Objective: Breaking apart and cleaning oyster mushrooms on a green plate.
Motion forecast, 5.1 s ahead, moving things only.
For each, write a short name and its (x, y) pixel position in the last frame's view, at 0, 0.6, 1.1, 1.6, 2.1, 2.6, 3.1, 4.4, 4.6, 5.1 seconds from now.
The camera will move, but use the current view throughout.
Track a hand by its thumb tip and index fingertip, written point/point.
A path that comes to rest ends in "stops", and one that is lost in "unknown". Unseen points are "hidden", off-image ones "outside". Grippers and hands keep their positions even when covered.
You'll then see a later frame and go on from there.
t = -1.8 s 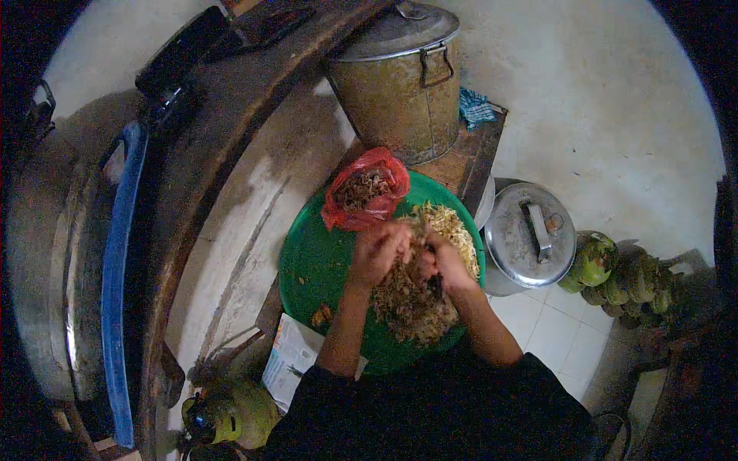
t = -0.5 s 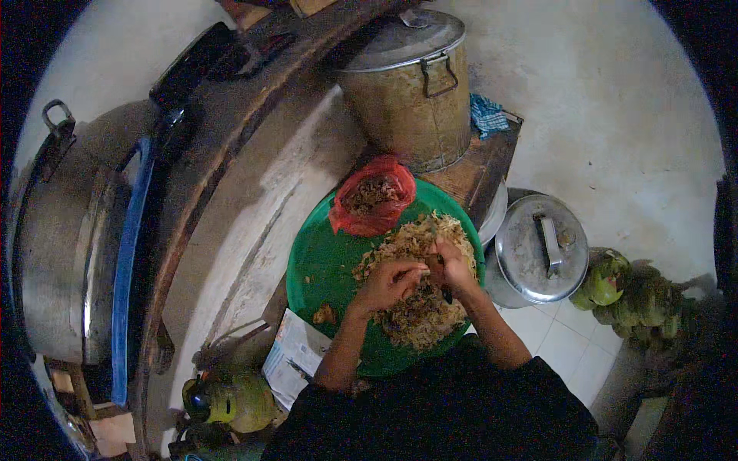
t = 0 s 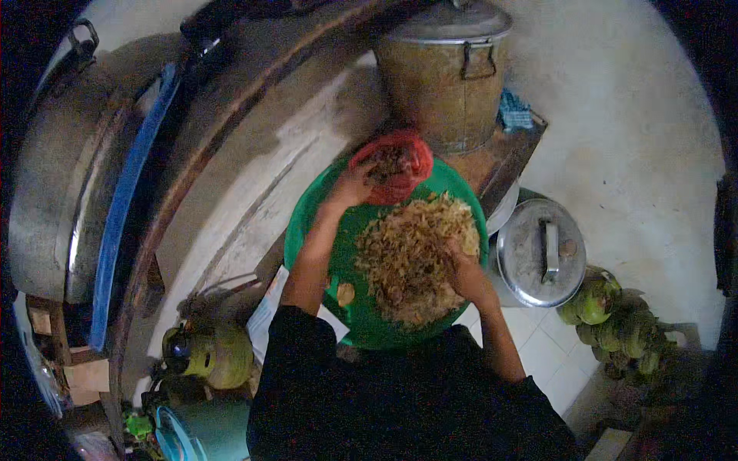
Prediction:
small black-handled knife: (445, 260) (429, 272) (368, 292) (380, 295) (403, 291) (420, 271) (436, 251) (436, 260) (436, 261) (441, 255)
brownish mushroom piece: (316, 275) (316, 273) (349, 307) (323, 305) (384, 276) (448, 254) (441, 242) (413, 256) stops
left hand: (368, 182)/(373, 169) (320, 271)/(317, 265) (364, 292)/(370, 297) (340, 305)/(345, 299) (386, 282)/(385, 275) (447, 262)/(435, 252) (425, 249)/(433, 257) (414, 260)/(416, 255) (413, 257)/(414, 254) (417, 255)/(417, 248)
right hand: (449, 262)/(448, 239) (431, 269)/(437, 244) (372, 300)/(375, 277) (382, 306)/(385, 292) (405, 293)/(405, 280) (454, 256)/(452, 248) (443, 258)/(441, 243) (427, 251)/(427, 246) (434, 245)/(434, 246) (439, 244)/(442, 245)

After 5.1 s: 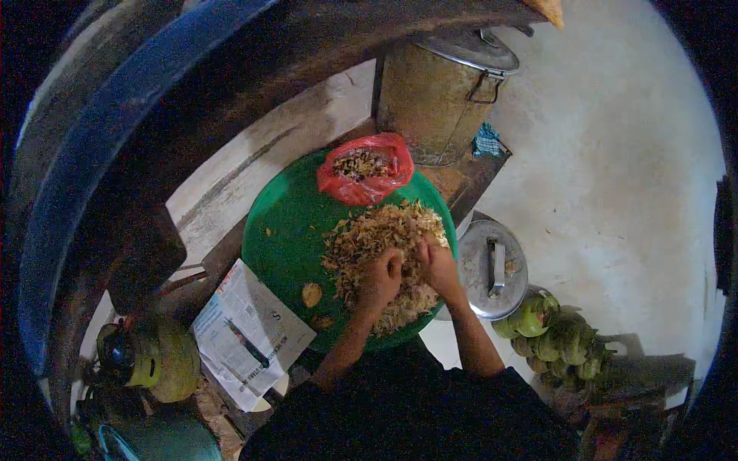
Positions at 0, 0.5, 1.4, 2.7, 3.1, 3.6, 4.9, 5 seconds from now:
small black-handled knife: (420, 259) (417, 260) (413, 262) (418, 261) (422, 267) (415, 265) (405, 247) (407, 247)
brownish mushroom piece: (401, 252) (396, 245) (394, 250) (392, 248) (398, 241) (406, 242) (401, 238) (403, 246)
left hand: (397, 257)/(395, 250) (392, 249)/(390, 243) (402, 251)/(393, 248) (401, 252)/(395, 243) (394, 238)/(397, 238) (405, 250)/(402, 245) stops
right hand: (420, 248)/(420, 250) (410, 259)/(412, 240) (418, 261)/(420, 242) (421, 251)/(421, 236) (425, 253)/(416, 249) (418, 253)/(416, 243) (407, 248)/(408, 239) (414, 239)/(413, 233)

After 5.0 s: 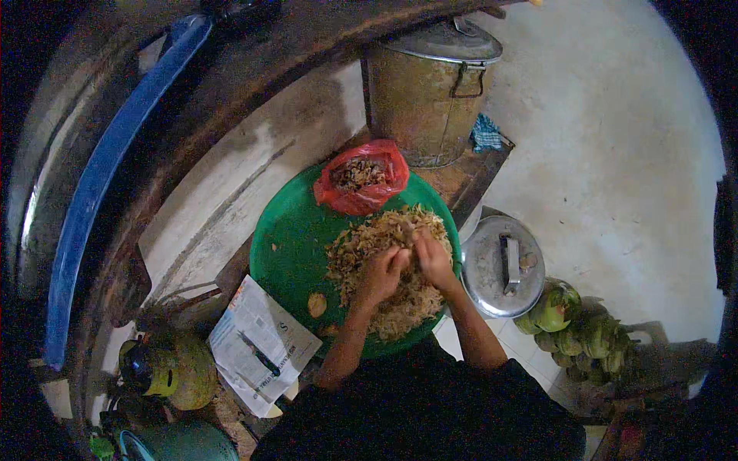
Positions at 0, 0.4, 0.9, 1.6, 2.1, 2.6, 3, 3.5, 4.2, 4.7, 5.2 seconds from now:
small black-handled knife: (407, 254) (414, 253) (419, 267) (416, 279) (415, 294) (377, 305) (378, 307) hidden hidden (403, 269) (406, 272)
brownish mushroom piece: (401, 252) (392, 248) (361, 172) hidden hidden hidden hidden hidden hidden hidden hidden
rounded golden mushroom piece: (317, 304) (317, 304) (317, 304) (305, 307) stops
yellow-brown mushroom piece: (329, 331) (329, 331) (329, 331) (329, 331) (326, 323) (356, 302) (310, 301) (375, 267) (400, 262) (385, 253) (392, 251)
left hand: (401, 252)/(401, 250) (392, 247)/(388, 251) (368, 174)/(355, 168) (315, 310)/(306, 295) (326, 328)/(324, 313) (364, 305)/(358, 295) (333, 297)/(327, 293) (365, 272)/(369, 266) (389, 264)/(395, 261) (380, 259)/(387, 264) (388, 256)/(384, 253)
right hand: (413, 245)/(413, 239) (418, 247)/(422, 235) (420, 268)/(428, 244) (425, 278)/(425, 255) (417, 293)/(417, 276) (379, 303)/(376, 296) (368, 304)/(369, 287) (387, 284)/(389, 261) (412, 265)/(415, 249) (405, 265)/(410, 250) (407, 267)/(405, 251)

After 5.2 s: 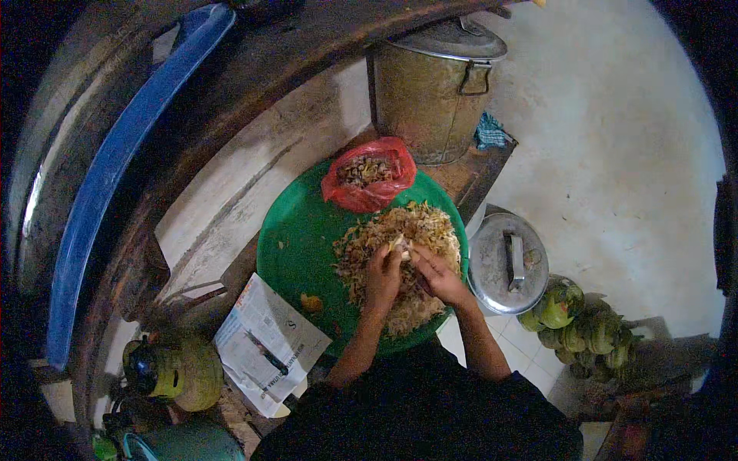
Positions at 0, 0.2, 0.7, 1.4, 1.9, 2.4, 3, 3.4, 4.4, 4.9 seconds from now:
yellow-brown mushroom piece: (402, 245) (401, 249) (407, 250) (399, 245) (399, 254) (416, 238) (413, 250) (409, 245) (410, 238) (410, 239)
left hand: (397, 252)/(393, 248) (403, 255)/(398, 251) (401, 249)/(395, 247) (391, 245)/(394, 243) (393, 256)/(391, 253) (342, 181)/(340, 174) (411, 251)/(408, 243) (404, 247)/(402, 245) (399, 246)/(397, 244) (401, 249)/(394, 247)
right hand: (416, 262)/(414, 246) (417, 259)/(410, 245) (418, 256)/(412, 243) (417, 255)/(413, 243) (410, 263)/(408, 255) (422, 248)/(421, 255) (422, 255)/(417, 257) (422, 253)/(417, 245) (416, 255)/(410, 248) (416, 252)/(409, 251)

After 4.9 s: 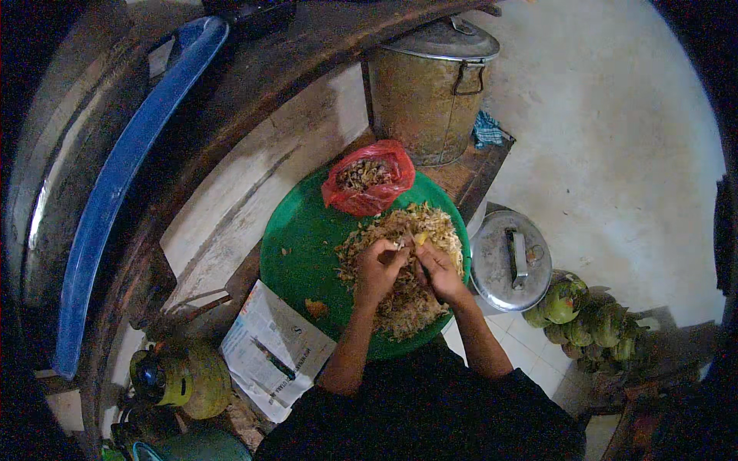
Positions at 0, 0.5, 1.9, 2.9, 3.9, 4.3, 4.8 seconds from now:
small black-handled knife: (417, 260) (420, 262) (430, 260) (413, 275) (427, 282) (396, 299) (429, 266)
small dark mushroom piece: hidden hidden hidden hidden (372, 309) (381, 297) (386, 279)
left hand: (404, 250)/(398, 249) (402, 247)/(403, 243) (357, 176)/(356, 177) (333, 319)/(333, 307) (383, 316)/(379, 305) (383, 297)/(385, 299) (394, 284)/(398, 281)
right hand: (419, 253)/(412, 252) (419, 254)/(414, 252) (430, 255)/(427, 241) (413, 273)/(416, 254) (428, 279)/(429, 262) (404, 301)/(400, 285) (430, 265)/(429, 253)

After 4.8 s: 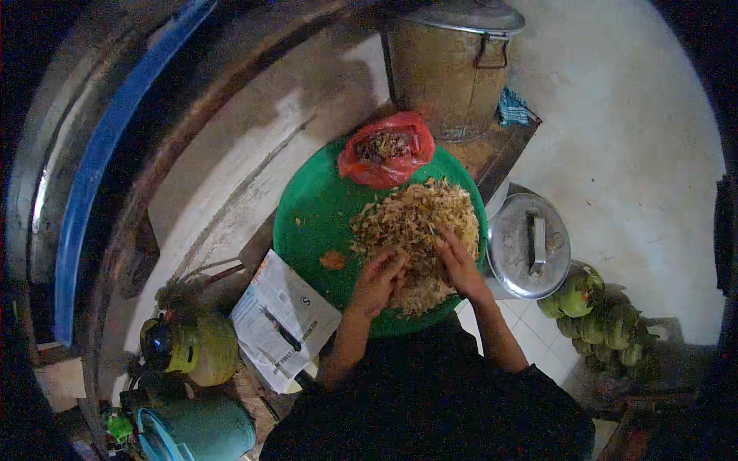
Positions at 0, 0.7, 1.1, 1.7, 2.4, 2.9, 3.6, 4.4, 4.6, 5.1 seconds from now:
small black-handled knife: (439, 244) (407, 252) (419, 251) (403, 258) (409, 257) (433, 248) (443, 252) (348, 272) (340, 272) (357, 271)
rounded golden mushroom piece: (332, 260) (332, 260) (332, 260) (332, 260) (332, 260) (332, 260) (332, 260) (323, 263) (298, 282) (261, 359)
small dark mushroom piece: (394, 256) (399, 258) (401, 252) (390, 253) (401, 248) (367, 160) hidden hidden hidden hidden
left hand: (401, 261)/(406, 258) (401, 255)/(405, 260) (400, 257)/(401, 249) (391, 252)/(394, 250) (396, 246)/(401, 249) (374, 168)/(373, 162) (331, 271)/(331, 256) (326, 274)/(318, 255) (300, 292)/(289, 273) (248, 375)/(247, 361)
right hand: (441, 243)/(441, 230) (415, 268)/(417, 249) (431, 254)/(429, 250) (412, 272)/(404, 253) (419, 262)/(411, 244) (442, 250)/(442, 231) (445, 259)/(444, 240) (358, 293)/(346, 264) (348, 286)/(333, 260) (280, 326)/(277, 316)

